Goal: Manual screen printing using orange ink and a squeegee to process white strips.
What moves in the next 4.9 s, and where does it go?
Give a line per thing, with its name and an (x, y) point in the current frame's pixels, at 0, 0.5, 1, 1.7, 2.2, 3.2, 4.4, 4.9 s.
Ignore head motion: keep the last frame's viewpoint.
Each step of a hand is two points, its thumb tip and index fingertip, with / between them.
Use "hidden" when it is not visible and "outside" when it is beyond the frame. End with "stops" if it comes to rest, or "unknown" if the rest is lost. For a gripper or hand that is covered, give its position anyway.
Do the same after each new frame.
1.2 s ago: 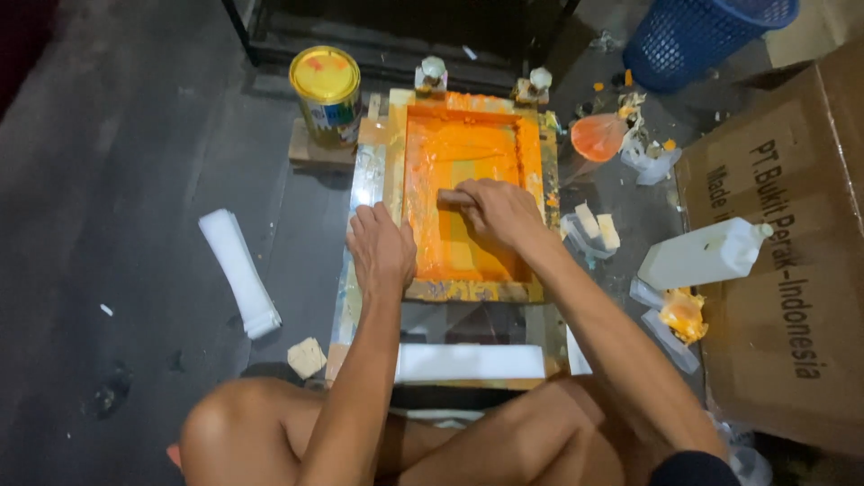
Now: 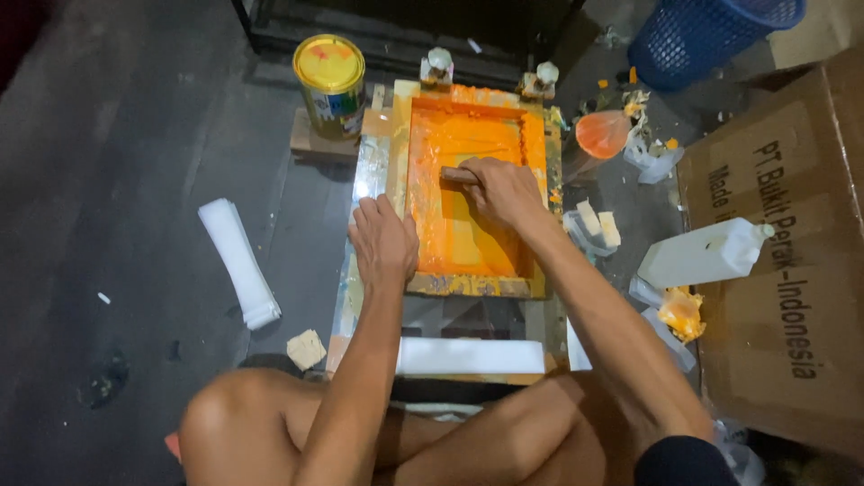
wooden squeegee: (471, 177) (473, 269) (475, 167) (476, 272) (474, 169) (475, 272) (476, 274) (473, 167)
right hand: (476, 183)/(467, 180) (480, 275)/(469, 276) (477, 174)/(465, 164) (482, 277)/(466, 273) (474, 178)/(463, 170) (479, 280)/(466, 272) (479, 279)/(467, 272) (466, 176)/(458, 163)

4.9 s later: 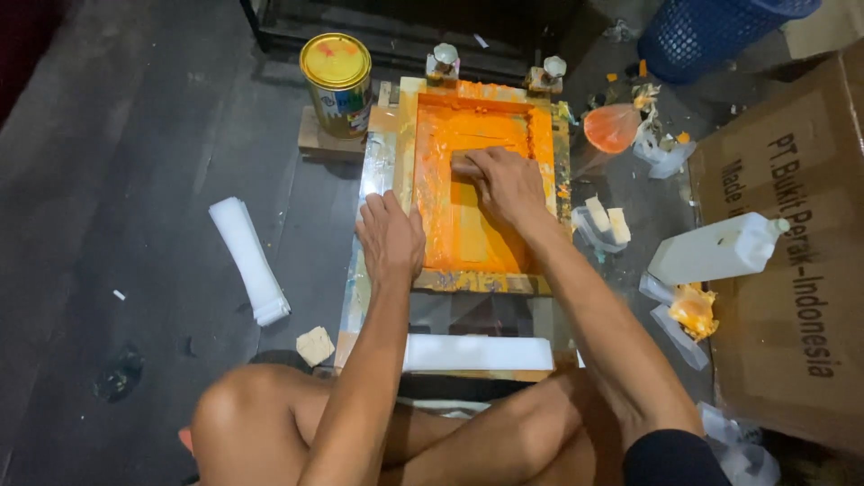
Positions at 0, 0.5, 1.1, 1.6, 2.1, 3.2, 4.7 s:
wooden squeegee: (481, 163) (482, 269) (485, 178) (478, 246) (480, 270) stops
right hand: (473, 172)/(465, 159) (484, 280)/(471, 266) (486, 185)/(475, 175) (479, 253)/(471, 242) (484, 282)/(471, 267) stops

